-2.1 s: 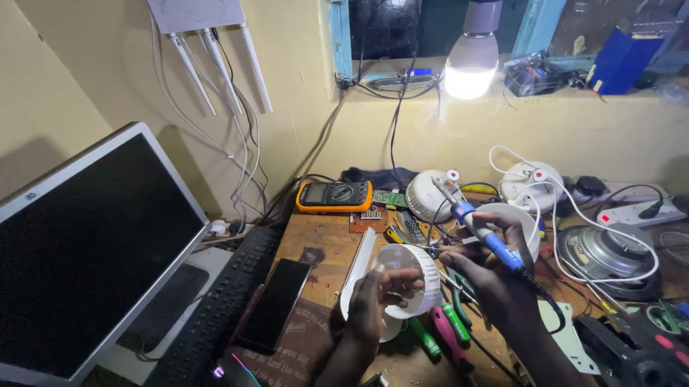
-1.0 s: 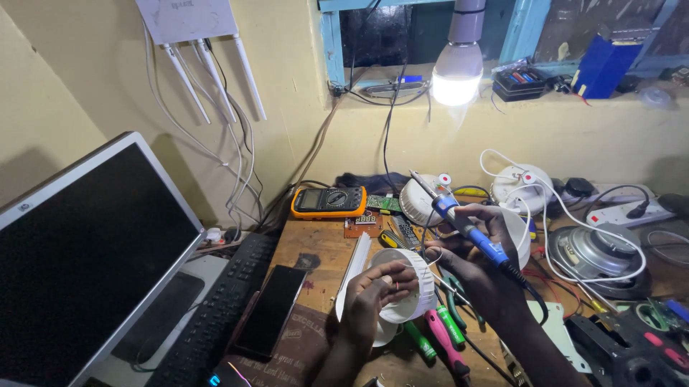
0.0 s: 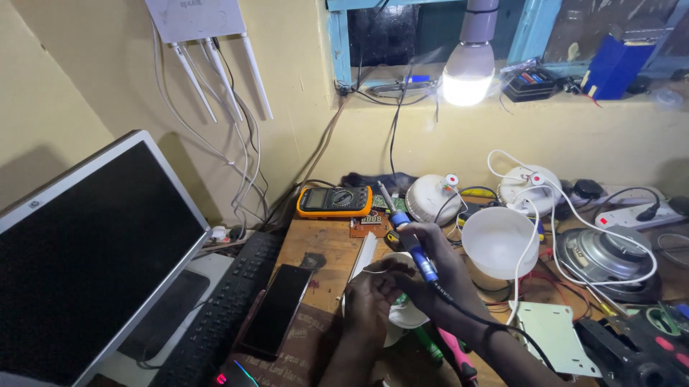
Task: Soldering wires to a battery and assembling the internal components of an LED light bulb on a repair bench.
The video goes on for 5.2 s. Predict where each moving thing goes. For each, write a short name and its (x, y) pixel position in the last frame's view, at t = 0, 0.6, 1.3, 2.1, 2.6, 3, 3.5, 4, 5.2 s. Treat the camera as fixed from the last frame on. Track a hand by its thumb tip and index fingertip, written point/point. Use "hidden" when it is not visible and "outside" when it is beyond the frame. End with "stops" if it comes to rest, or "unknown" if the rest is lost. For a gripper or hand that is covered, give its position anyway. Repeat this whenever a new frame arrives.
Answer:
blue soldering iron: (408, 235) (393, 262) (436, 272) (424, 238) (432, 240) (449, 244) (431, 235) (432, 233) (448, 267)
white ribbed bulb housing: (402, 296) (383, 291) (413, 294) (411, 297) (413, 296) (414, 296) (414, 295) (415, 296) (409, 289)
left hand: (384, 266)/(393, 260) (371, 260)/(394, 260) (400, 270)/(417, 268) (409, 276)/(420, 291) (419, 283)/(422, 276) (404, 272)/(413, 264) (416, 284)/(427, 277) (420, 281)/(427, 273) (409, 273)/(418, 265)
right hand: (393, 274)/(401, 237) (393, 274)/(390, 258) (430, 289)/(433, 266) (414, 269)/(422, 236) (418, 275)/(427, 238) (432, 272)/(446, 239) (416, 266)/(426, 229) (411, 261)/(426, 229) (436, 284)/(446, 271)

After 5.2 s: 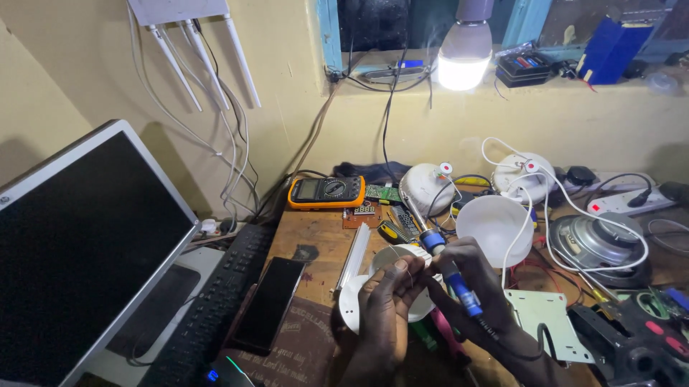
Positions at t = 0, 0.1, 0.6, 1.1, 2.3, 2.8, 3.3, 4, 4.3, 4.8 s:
blue soldering iron: (442, 259) (453, 252) (472, 246) (485, 250) (549, 274) (545, 273) (534, 267) stops
left hand: (403, 265)/(412, 257) (410, 265)/(420, 260) (427, 262)/(436, 260) (435, 262)/(442, 255) (432, 257)/(437, 252) (431, 259)/(441, 259) (432, 259)/(441, 262) stops
right hand: (430, 277)/(440, 263) (433, 278)/(454, 255) (448, 274)/(469, 244) (460, 280)/(482, 250) (546, 273)/(543, 266) (542, 267)/(536, 270) (534, 261)/(530, 263) stops

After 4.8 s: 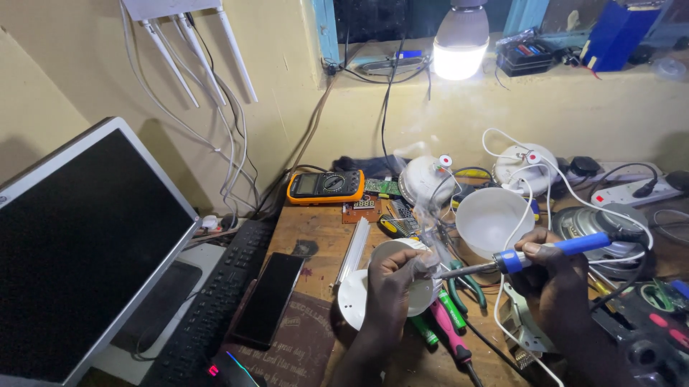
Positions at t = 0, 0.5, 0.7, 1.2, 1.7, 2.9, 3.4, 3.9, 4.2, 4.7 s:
blue soldering iron: (527, 257) (530, 258) (528, 256) (528, 255) (534, 256) (542, 227) (455, 230) (448, 227) (455, 219) (445, 226)
white ribbed bulb housing: (405, 277) (405, 277) (405, 277) (405, 278) (404, 278) (408, 278) (406, 278) (410, 274) (418, 270) (412, 270)
green cylindrical battery: hidden hidden hidden hidden hidden (412, 274) (408, 276) (407, 272) (404, 265) (386, 247)
left hand: (428, 256)/(434, 258) (430, 257)/(437, 261) (431, 257)/(437, 260) (434, 259)/(436, 262) (433, 259)/(435, 267) (408, 290)/(412, 286) (395, 283)/(411, 273) (416, 281)/(408, 263) (403, 271)/(403, 256) (380, 249)/(368, 244)
right hand: (526, 249)/(526, 261) (529, 251)/(532, 261) (528, 248)/(524, 254) (527, 250)/(527, 255) (535, 251)/(534, 255) (541, 219)/(538, 212) (428, 263)/(441, 224) (426, 259)/(435, 218) (435, 248)/(443, 211) (434, 253)/(434, 230)

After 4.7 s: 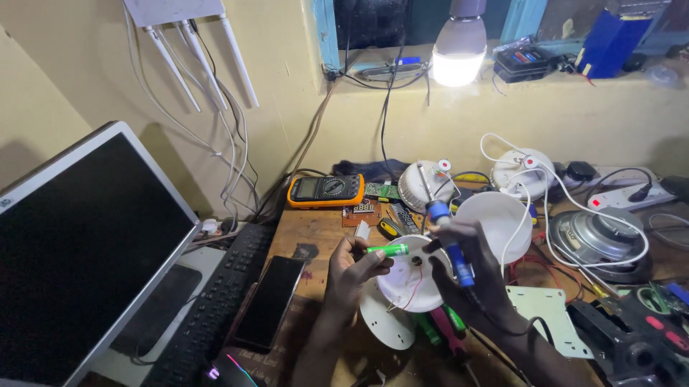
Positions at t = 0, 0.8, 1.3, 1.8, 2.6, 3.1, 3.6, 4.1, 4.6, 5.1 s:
blue soldering iron: (446, 229) (411, 262) (445, 223) (435, 230) (428, 240) (421, 242) (415, 239) (411, 239) (412, 240) (437, 222)
white ribbed bulb housing: (413, 273) (405, 277) (413, 274) (407, 273) (403, 276) (395, 274) (385, 274) (386, 276) (386, 274) (409, 273)
green cylindrical battery: (386, 250) (377, 251) (385, 259) (391, 255) (388, 261) (381, 262) (374, 258) (376, 269) (384, 280) (410, 287)
left hand: (381, 252)/(369, 248) (369, 255)/(359, 251) (387, 261)/(376, 249) (390, 259)/(396, 249) (388, 272)/(395, 252) (388, 271)/(386, 251) (387, 273)/(380, 248) (386, 277)/(375, 269) (393, 289)/(378, 262) (421, 298)/(406, 285)
right hand: (435, 256)/(435, 234) (406, 308)/(402, 269) (418, 260)/(442, 221) (408, 260)/(432, 228) (402, 266)/(422, 235) (394, 268)/(415, 239) (390, 267)/(405, 235) (396, 261)/(402, 236) (398, 262)/(406, 243) (420, 252)/(431, 220)

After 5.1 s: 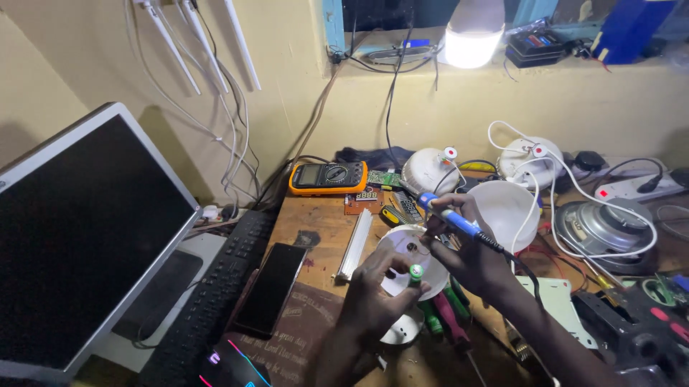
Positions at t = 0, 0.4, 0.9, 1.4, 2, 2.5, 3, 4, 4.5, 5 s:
blue soldering iron: (442, 211) (487, 203) (677, 261) outside outside outside outside stops
green cylindrical battery: (415, 276) (443, 254) (431, 279) (442, 275) (430, 260) (422, 262) (437, 263) (443, 261) (496, 223) (496, 225)
round metal speaker: (605, 233) (605, 233) (605, 233) (605, 233) (605, 233) (605, 233) (608, 232) (587, 209) (543, 209) (525, 211)
left hand: (425, 287)/(410, 274) (459, 255)/(453, 250) (452, 268)/(453, 260) (455, 284)/(461, 263) (435, 252)/(438, 258) (411, 241)/(423, 252) (449, 277)/(446, 266) (457, 269)/(462, 263) (534, 224)/(513, 237) (525, 226)/(515, 233)
right hand: (425, 240)/(437, 209) (464, 236)/(480, 199) outside outside outside/(678, 379) outside/(669, 386) (622, 233)/(640, 201) (626, 190)/(612, 178) (565, 194)/(571, 176) (548, 205)/(557, 180)

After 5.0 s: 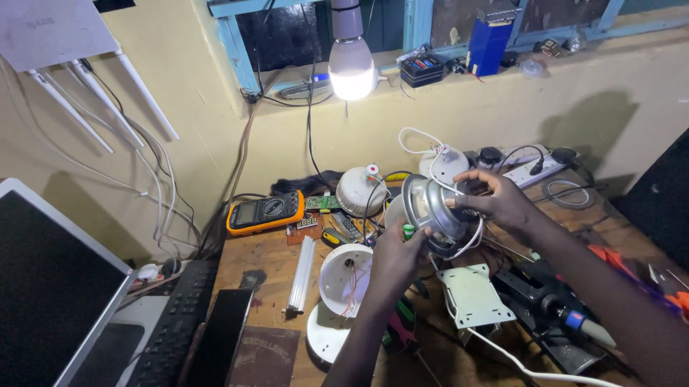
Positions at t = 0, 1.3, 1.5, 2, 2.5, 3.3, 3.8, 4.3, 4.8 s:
white ribbed bulb housing: (349, 279) (346, 282) (343, 282) (328, 285) (323, 285) (309, 265) (285, 242) (274, 255) (314, 253)
green cylindrical battery: (409, 231) (400, 234) (387, 230) (309, 255) (311, 262) (292, 250) (241, 234) (214, 242) (268, 235)
round white LED board: (334, 335) (334, 335) (334, 335) (334, 335) (334, 335) (332, 299) (324, 257) (322, 270) (352, 249)
round metal speaker: (436, 212) (435, 224) (434, 221) (451, 139) (415, 220) (328, 376) (332, 350) (339, 320) (345, 313)
left hand: (431, 227)/(426, 234) (425, 229)/(427, 232) (411, 225)/(411, 226) (324, 249)/(332, 245) (319, 261)/(326, 248) (307, 255)/(306, 245) (263, 223)/(261, 221) (245, 234)/(242, 229) (286, 239)/(286, 237)
right hand: (449, 204)/(454, 181) (451, 245)/(441, 194) (452, 242)/(447, 194) (479, 160)/(452, 145) (433, 242)/(427, 203) outside/(326, 354) (355, 353)/(332, 323) (334, 315)/(332, 291) (354, 260)/(360, 220)

